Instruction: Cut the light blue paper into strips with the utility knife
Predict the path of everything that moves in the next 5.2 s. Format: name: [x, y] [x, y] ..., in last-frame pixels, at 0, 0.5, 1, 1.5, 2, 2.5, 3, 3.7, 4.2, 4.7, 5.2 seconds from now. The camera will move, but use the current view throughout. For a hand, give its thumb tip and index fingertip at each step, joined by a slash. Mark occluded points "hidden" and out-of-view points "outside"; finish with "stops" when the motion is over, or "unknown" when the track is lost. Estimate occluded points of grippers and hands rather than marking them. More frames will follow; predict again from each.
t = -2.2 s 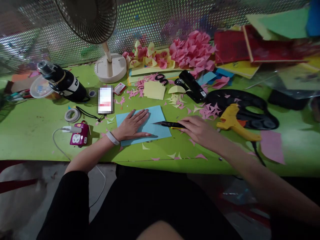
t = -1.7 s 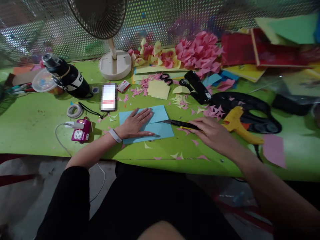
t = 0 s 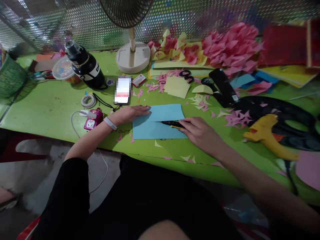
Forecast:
black and yellow utility knife: [177, 125] [171, 127] [166, 127] [157, 126] [151, 132] [216, 118] [225, 123] stops
light blue paper strip: [159, 113] [159, 113] [159, 113] [159, 113] [159, 113] [159, 113] [156, 111] [175, 79] [187, 87] [190, 89] [188, 91]
black stapler: [222, 87] [222, 87] [222, 87] [222, 87] [222, 87] [222, 87] [222, 87] [220, 80] [214, 80] [219, 77] [219, 77]
left hand: [139, 115]/[152, 114] [140, 115]/[152, 114] [140, 115]/[152, 114] [139, 115]/[151, 114] [138, 115]/[150, 113] [144, 122]/[150, 111] [145, 123]/[150, 109] [157, 82]/[165, 77] [170, 88]/[182, 85] [177, 94]/[185, 94] [177, 94]/[186, 94]
right hand: [181, 130]/[174, 124] [177, 132]/[170, 125] [170, 131]/[164, 126] [162, 130]/[158, 126] [158, 133]/[151, 130] [213, 122]/[210, 111] [175, 114]/[163, 111] [209, 89]/[207, 75] [215, 89]/[219, 79] [218, 82]/[219, 74] [217, 81]/[218, 72]

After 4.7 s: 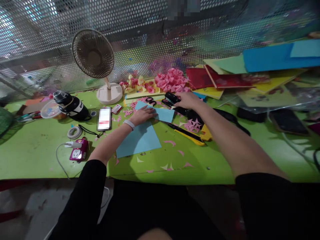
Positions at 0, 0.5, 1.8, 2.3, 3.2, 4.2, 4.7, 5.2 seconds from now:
light blue paper sheet: [138, 139] [138, 139] [140, 145] [139, 135] [141, 132] [138, 133] stops
left hand: [150, 117]/[156, 116] [150, 116]/[157, 116] [131, 159]/[134, 143] [130, 145]/[133, 137] [144, 161]/[144, 138] stops
right hand: [175, 105]/[173, 99] [174, 104]/[173, 98] [159, 159]/[151, 139] [160, 144]/[154, 136] [156, 140]/[153, 123] [152, 156]/[145, 137] stops

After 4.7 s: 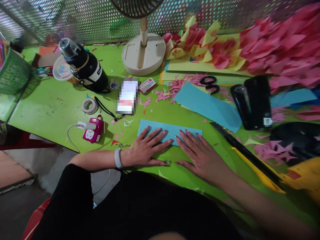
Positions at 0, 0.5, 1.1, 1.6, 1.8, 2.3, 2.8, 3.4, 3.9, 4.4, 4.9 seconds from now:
light blue paper sheet: [170, 133] [169, 132] [169, 131] [169, 130] [169, 130] [170, 132] [168, 134] [171, 126] [184, 125] [183, 125] [168, 126]
left hand: [165, 166]/[172, 141] [164, 166]/[171, 140] [165, 163]/[173, 138] [165, 163]/[174, 138] [165, 163]/[174, 138] [163, 166]/[171, 139] [141, 164]/[145, 132] [156, 134]/[153, 129] [190, 141]/[180, 144] [188, 141]/[176, 142] [146, 135]/[134, 134]
right hand: [176, 160]/[177, 139] [175, 160]/[178, 137] [173, 159]/[178, 134] [173, 157]/[177, 133] [173, 158]/[178, 133] [175, 160]/[181, 135] [184, 163]/[191, 138] [183, 152]/[190, 126] [179, 150]/[188, 123] [179, 151]/[187, 123] [180, 152]/[190, 125]

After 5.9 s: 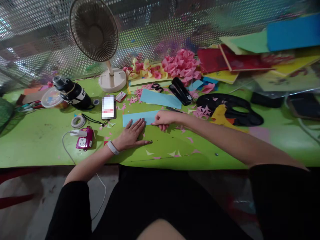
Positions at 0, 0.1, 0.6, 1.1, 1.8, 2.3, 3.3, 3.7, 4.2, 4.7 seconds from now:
black and yellow utility knife: [176, 111] [176, 111] [176, 111] [176, 111] [187, 116] [182, 114] [179, 118] [178, 122] [179, 126] [173, 128]
left hand: [150, 144]/[146, 122] [149, 144]/[147, 122] [148, 144]/[146, 122] [142, 121]/[140, 109] [137, 118]/[141, 117] [136, 118]/[140, 117] [139, 119]/[143, 113] [146, 138]/[150, 122] stops
right hand: [148, 129]/[158, 127] [155, 127]/[165, 126] [157, 118]/[157, 111] [155, 115]/[159, 119] [188, 120]/[185, 117] [188, 118]/[183, 112] [183, 120]/[178, 118] [183, 125]/[177, 122] [184, 129]/[176, 126] [180, 132]/[172, 128]

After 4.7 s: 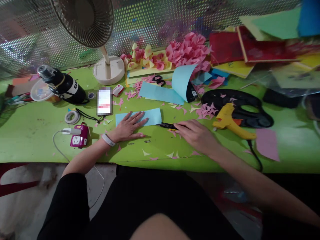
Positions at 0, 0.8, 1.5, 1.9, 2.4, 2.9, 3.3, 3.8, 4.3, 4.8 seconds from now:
black and yellow utility knife: [172, 127] [165, 127] [170, 124] [164, 124] [161, 126] [157, 129] [153, 129] [150, 128] [145, 129] [146, 141]
light blue paper sheet: [140, 119] [140, 119] [150, 115] [147, 116] [147, 119] stops
left hand: [144, 137]/[149, 119] [145, 138]/[148, 117] [142, 123]/[147, 111] [132, 120]/[139, 112] [133, 120]/[140, 112] [132, 120]/[140, 113] [132, 121]/[139, 114] [130, 119]/[137, 114] [130, 120]/[136, 116] [130, 119]/[135, 116]
right hand: [179, 131]/[172, 127] [171, 132]/[166, 129] [176, 129]/[171, 124] [169, 128]/[163, 124] [167, 130]/[161, 126] [162, 132]/[156, 129] [157, 132]/[152, 129] [156, 132]/[150, 129] [151, 133]/[145, 130] [153, 141]/[147, 141]

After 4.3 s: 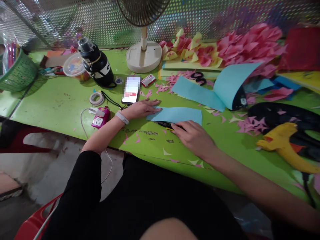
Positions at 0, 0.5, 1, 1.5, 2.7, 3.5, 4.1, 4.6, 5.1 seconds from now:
black and yellow utility knife: [169, 125] [166, 138] [188, 144] stops
light blue paper sheet: [174, 115] [174, 115] [171, 114] [183, 113] [202, 92] [193, 90] [196, 91] stops
black stapler: [239, 99] [239, 99] [239, 99] [239, 99] [239, 99] [230, 79] [240, 75] [226, 84] [228, 83]
left hand: [153, 112]/[160, 110] [154, 112]/[159, 109] [157, 119]/[163, 105] [169, 105]/[168, 103] [187, 84]/[188, 82] [183, 78]/[186, 76] [185, 79]/[188, 77] [185, 81]/[187, 77] [164, 81]/[164, 79]
right hand: [175, 131]/[168, 126] [177, 140]/[168, 138] [186, 117]/[185, 101] [223, 83]/[235, 71] [182, 108]/[179, 100] [227, 88]/[241, 74] [243, 85]/[250, 71] [230, 92]/[236, 80] [230, 89]/[235, 78]

